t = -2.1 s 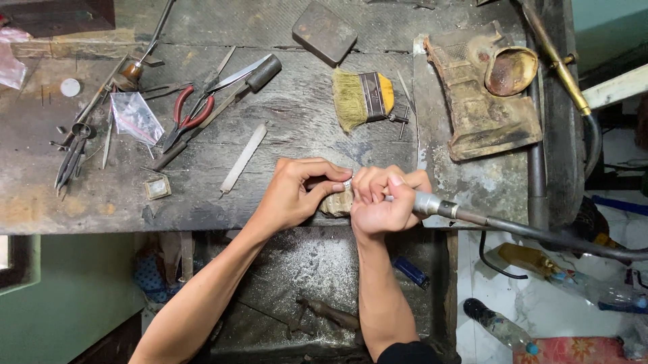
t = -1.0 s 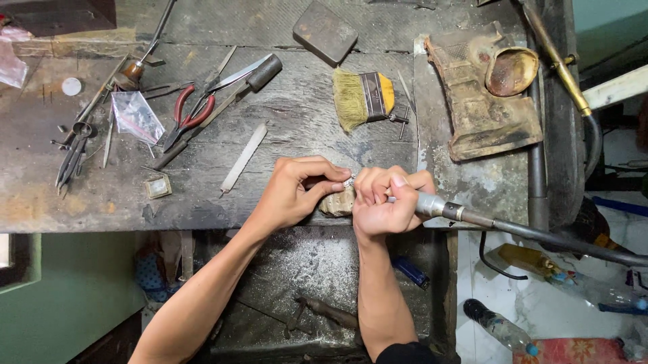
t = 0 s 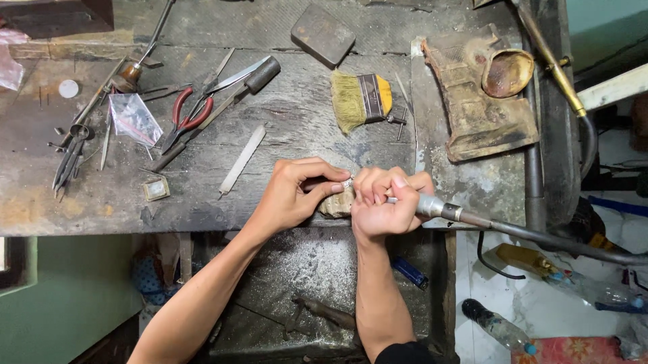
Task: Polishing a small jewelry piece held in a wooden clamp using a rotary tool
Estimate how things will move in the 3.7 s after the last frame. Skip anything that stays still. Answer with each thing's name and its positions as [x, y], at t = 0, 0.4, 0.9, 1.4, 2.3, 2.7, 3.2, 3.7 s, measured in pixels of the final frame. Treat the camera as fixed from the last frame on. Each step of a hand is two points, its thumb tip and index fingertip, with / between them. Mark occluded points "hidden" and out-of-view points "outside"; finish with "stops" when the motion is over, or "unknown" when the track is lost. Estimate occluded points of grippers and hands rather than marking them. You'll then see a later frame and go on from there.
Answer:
right hand: [398, 177]/[396, 195] [403, 181]/[401, 196] [397, 177]/[397, 195] [397, 178]/[397, 196] [401, 181]/[398, 198] [400, 184]/[398, 199] [393, 181]/[393, 198] [384, 179]/[389, 195]

